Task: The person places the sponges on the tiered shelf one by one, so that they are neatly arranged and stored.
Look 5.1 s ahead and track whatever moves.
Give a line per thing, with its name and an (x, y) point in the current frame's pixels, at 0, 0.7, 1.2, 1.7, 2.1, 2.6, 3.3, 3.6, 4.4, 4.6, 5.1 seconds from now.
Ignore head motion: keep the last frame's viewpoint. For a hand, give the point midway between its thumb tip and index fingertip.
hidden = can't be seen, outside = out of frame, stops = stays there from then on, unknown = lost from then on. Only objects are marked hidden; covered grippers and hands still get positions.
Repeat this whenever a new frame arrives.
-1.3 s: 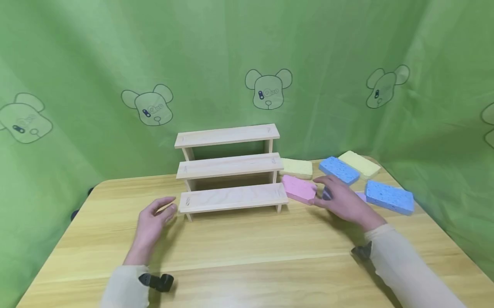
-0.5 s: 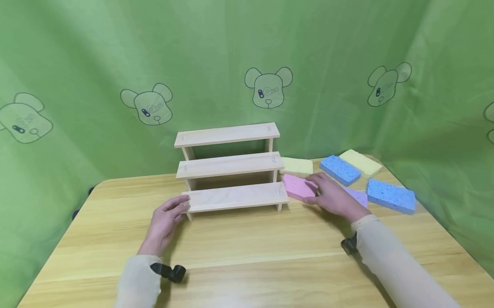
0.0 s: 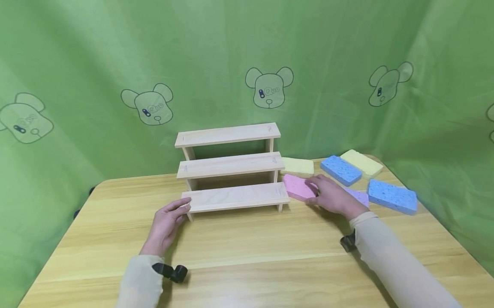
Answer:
pink sponge: (300, 188) (302, 187) (304, 185) (306, 182) (311, 178) (315, 173) (316, 164) (316, 161) (311, 156) (307, 154) (296, 152)
right hand: (317, 190) (319, 189) (324, 187) (326, 184) (330, 181) (334, 176) (337, 169) (337, 166) (333, 163) (331, 162) (320, 157)

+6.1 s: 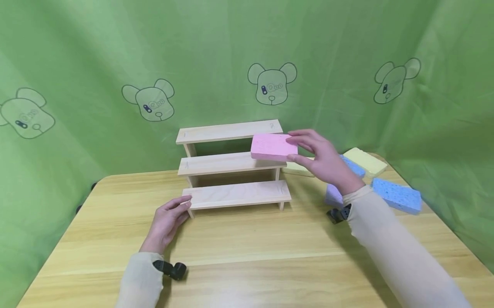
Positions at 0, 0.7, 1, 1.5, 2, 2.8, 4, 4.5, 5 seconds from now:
pink sponge: (275, 146) (260, 144) (253, 143) (241, 140) (233, 134) (226, 131) (216, 128) stops
right hand: (298, 149) (284, 145) (277, 142) (266, 138) (257, 133) (250, 129) (238, 127) (241, 126) (251, 126)

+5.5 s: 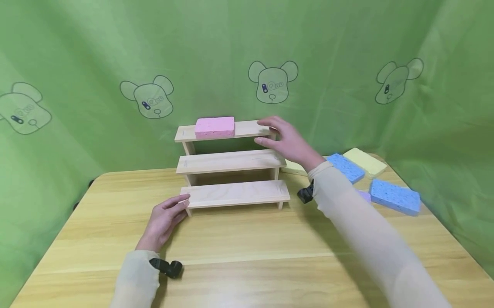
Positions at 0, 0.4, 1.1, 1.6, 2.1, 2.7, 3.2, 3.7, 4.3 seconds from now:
purple sponge: (364, 198) (364, 198) (364, 198) (364, 198) (364, 198) (364, 198) (364, 198) (346, 197) (345, 198)
right hand: (268, 131) (280, 139) (298, 149) (321, 160) (341, 175) (360, 189) (363, 195) (364, 199) (364, 203)

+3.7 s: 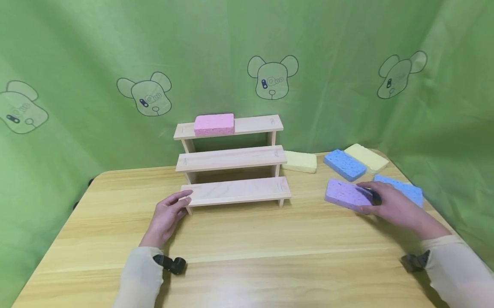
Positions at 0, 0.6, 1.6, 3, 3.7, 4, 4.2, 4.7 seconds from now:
purple sponge: (348, 195) (348, 196) (343, 194) (335, 183) (326, 173) (322, 168) (319, 166) (308, 161)
right hand: (366, 196) (365, 200) (364, 195) (356, 183) (349, 174) (345, 169) (343, 166) (333, 159)

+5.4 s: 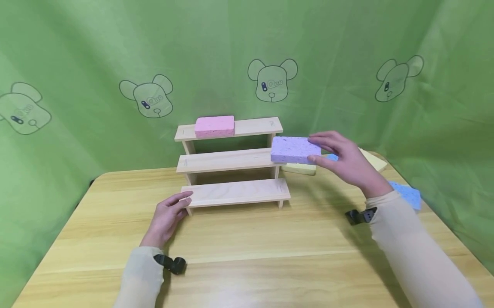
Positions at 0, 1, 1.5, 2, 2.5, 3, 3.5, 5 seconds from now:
purple sponge: (296, 151) (281, 139) (274, 135) (268, 127) (264, 123) (262, 122) (260, 121) (258, 122)
right hand: (320, 149) (304, 137) (297, 133) (291, 125) (287, 121) (285, 120) (282, 120) (303, 126)

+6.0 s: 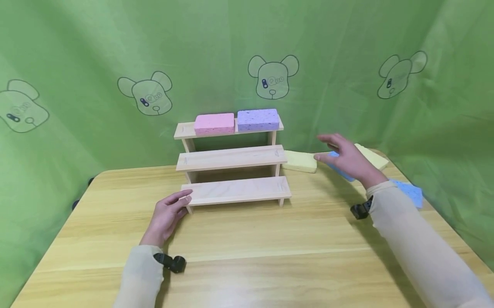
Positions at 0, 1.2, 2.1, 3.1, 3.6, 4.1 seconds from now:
yellow sponge: (300, 161) (300, 161) (299, 161) (304, 163) (312, 162) (317, 161)
right hand: (327, 147) (321, 156) (317, 159) (323, 163) (331, 161) (336, 161)

